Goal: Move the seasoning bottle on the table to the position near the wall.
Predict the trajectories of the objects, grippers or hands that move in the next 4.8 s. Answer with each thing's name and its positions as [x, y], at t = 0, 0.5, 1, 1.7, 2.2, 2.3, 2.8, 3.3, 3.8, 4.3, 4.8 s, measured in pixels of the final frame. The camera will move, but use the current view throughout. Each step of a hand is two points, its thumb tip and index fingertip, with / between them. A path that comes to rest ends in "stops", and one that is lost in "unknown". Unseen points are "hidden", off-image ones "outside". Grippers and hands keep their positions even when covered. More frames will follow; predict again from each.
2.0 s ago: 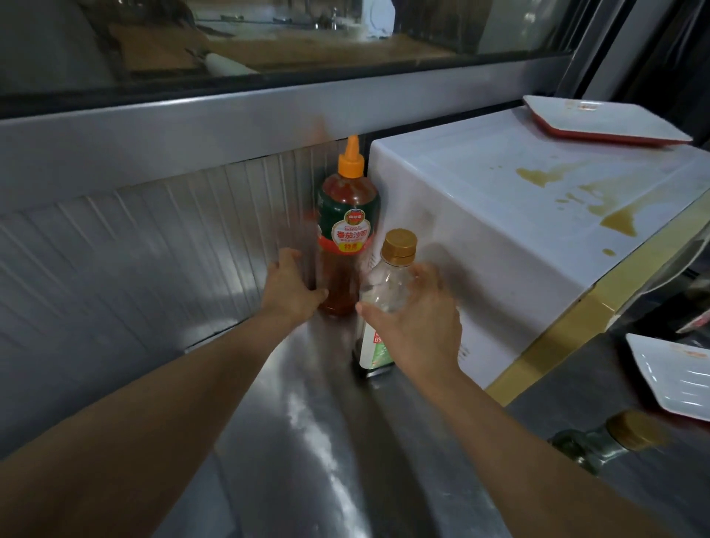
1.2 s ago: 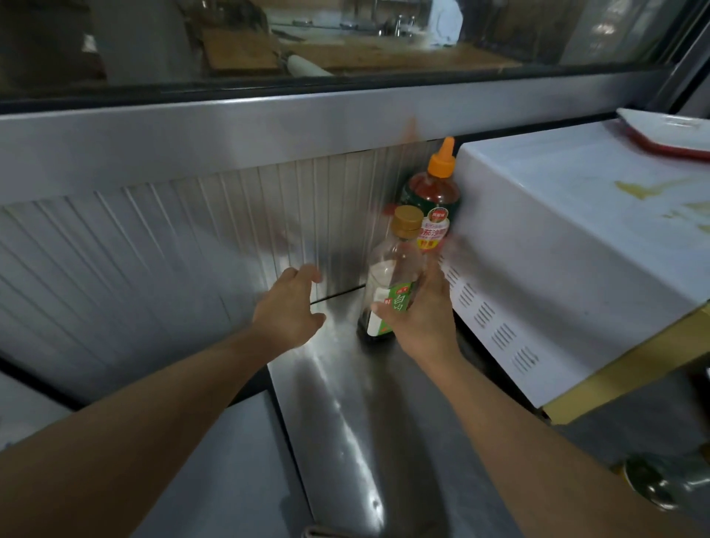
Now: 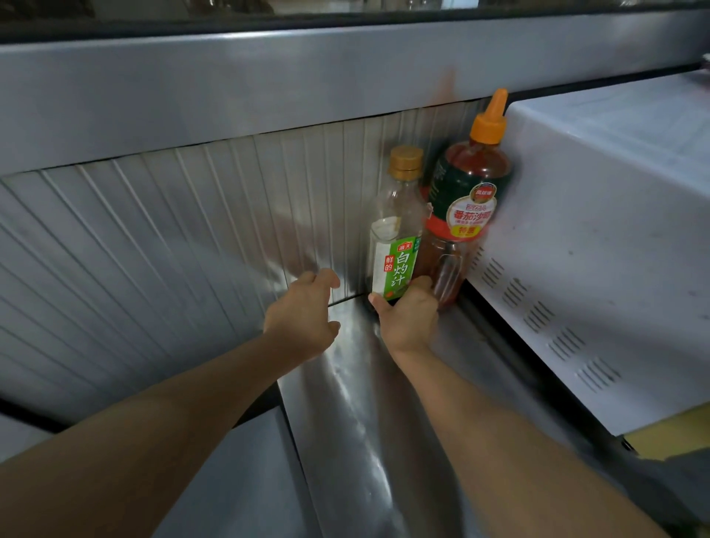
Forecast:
left hand: [337, 318]/[336, 280] [371, 336]/[373, 284] [553, 436]/[569, 340] outside outside outside outside outside outside outside outside
right hand: [371, 294]/[409, 286] [417, 384]/[435, 306] outside unknown

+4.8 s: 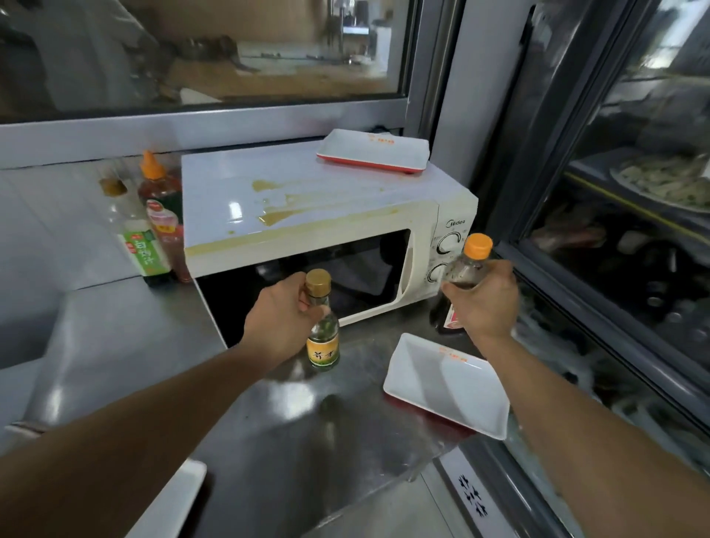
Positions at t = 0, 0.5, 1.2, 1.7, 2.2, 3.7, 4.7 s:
small glass bottle with yellow label: [322, 323] [133, 364] outside outside outside [45, 270] [70, 260]
dark sauce bottle with red label and orange cap: [461, 285] [286, 307] outside outside [48, 252] [107, 246] [102, 251]
left hand: [323, 303]/[314, 297] [136, 329]/[130, 310] outside outside outside [38, 255]/[35, 250] [65, 243]/[57, 241]
right hand: [447, 282]/[483, 272] [256, 291]/[319, 268] outside/[31, 251] outside/[27, 234] [37, 248]/[87, 221] [105, 275]/[139, 272] [113, 307]/[136, 279]

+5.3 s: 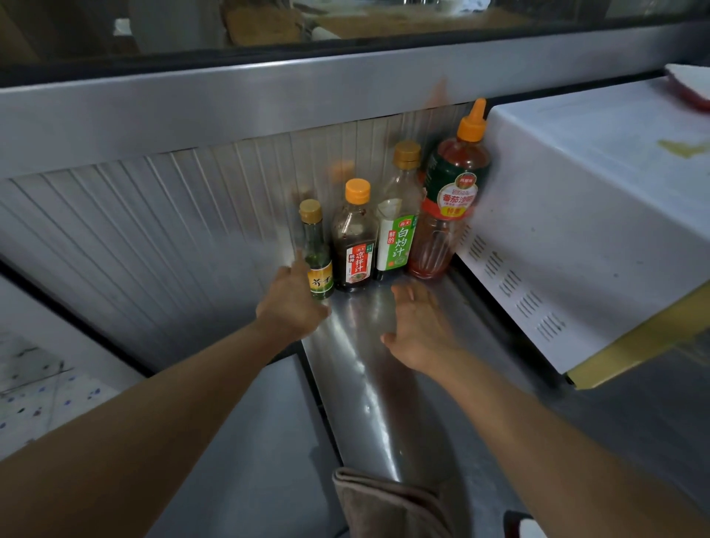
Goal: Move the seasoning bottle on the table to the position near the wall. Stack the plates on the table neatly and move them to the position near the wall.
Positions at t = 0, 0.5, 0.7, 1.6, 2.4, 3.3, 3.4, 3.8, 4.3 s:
white rectangular plate with red underside: [691, 84] [691, 84] [691, 84] [691, 84] [691, 84] [699, 116] [695, 118] [705, 113] outside
left hand: [329, 308]/[306, 262] [355, 412]/[353, 335] [378, 450]/[380, 363] outside outside [692, 89]/[663, 80] [686, 95]/[664, 86] [705, 93]/[689, 90] outside
right hand: [382, 331]/[395, 277] [417, 394]/[438, 323] [446, 442]/[471, 356] outside outside outside outside outside outside

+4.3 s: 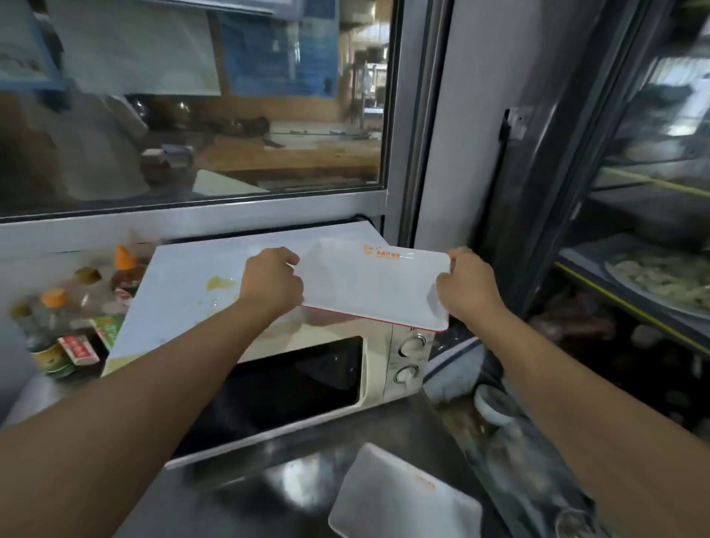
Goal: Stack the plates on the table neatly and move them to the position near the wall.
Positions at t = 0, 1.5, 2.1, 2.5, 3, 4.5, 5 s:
white rectangular plate with red underside: [372, 283] [407, 513] outside outside outside outside outside
white rectangular plate with red underside: [405, 499] outside outside outside outside outside outside
white rectangular plate with red underside: outside outside outside outside outside outside [1, 519]
left hand: [289, 281]/[295, 257] [342, 504]/[340, 479] outside outside outside outside outside
right hand: [450, 275]/[445, 262] outside/[476, 519] [372, 525]/[370, 495] outside/[189, 528] outside [74, 536]/outside [84, 429]/[95, 429]

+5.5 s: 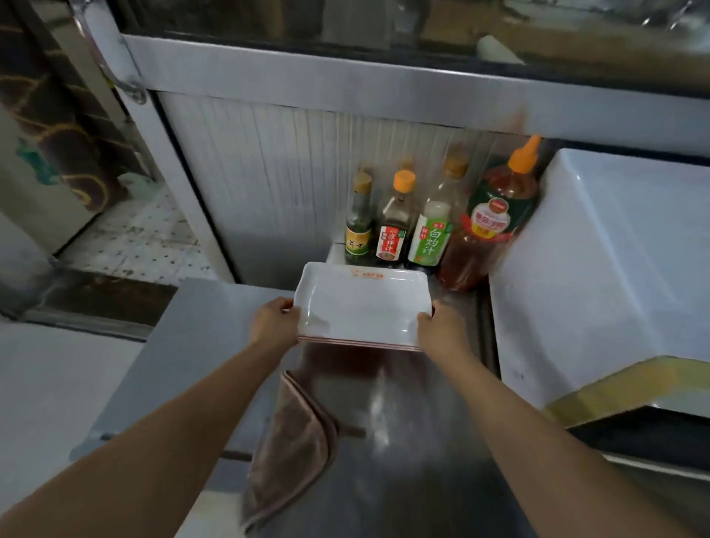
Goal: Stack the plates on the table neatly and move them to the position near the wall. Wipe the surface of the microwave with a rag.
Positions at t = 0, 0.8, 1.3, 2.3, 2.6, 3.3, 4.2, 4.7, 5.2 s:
white rectangular plate with red underside: [362, 304] [366, 288] stops
white rectangular plate with red underside: [361, 325] [362, 306] [360, 303] [363, 326] [363, 326] [363, 326] hidden hidden hidden
white rectangular plate with red underside: [361, 333] [364, 317] [362, 313] [363, 332] [363, 332] [363, 332] hidden hidden hidden
brown rag: [291, 449] [291, 449] [291, 449] [282, 451] [285, 440] outside outside outside outside
left hand: [295, 308]/[302, 305] [309, 284]/[311, 281] [303, 289]/[305, 290] outside outside outside outside outside outside
right hand: [427, 312]/[425, 309] [420, 300]/[424, 299] [412, 315]/[428, 293] [293, 460]/[310, 416] [295, 438]/[325, 404] [229, 521]/[226, 494] outside outside outside

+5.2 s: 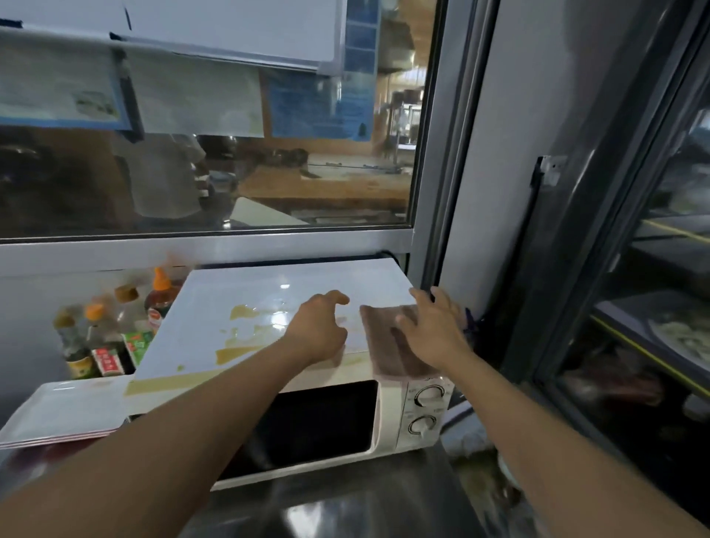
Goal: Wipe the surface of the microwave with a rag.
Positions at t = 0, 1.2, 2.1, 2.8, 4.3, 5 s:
brown rag: [396, 342] [365, 277] [321, 282] [298, 284] [251, 328] [331, 326]
left hand: [338, 325]/[346, 293] [321, 287]/[325, 272] [228, 290]/[241, 276] [190, 303]/[198, 287] [182, 318]/[191, 301] [260, 307]/[267, 292]
right hand: [399, 311]/[411, 286] [360, 263]/[360, 258] [305, 270]/[303, 257] [276, 273]/[273, 261] [223, 325]/[216, 299] [315, 321]/[303, 297]

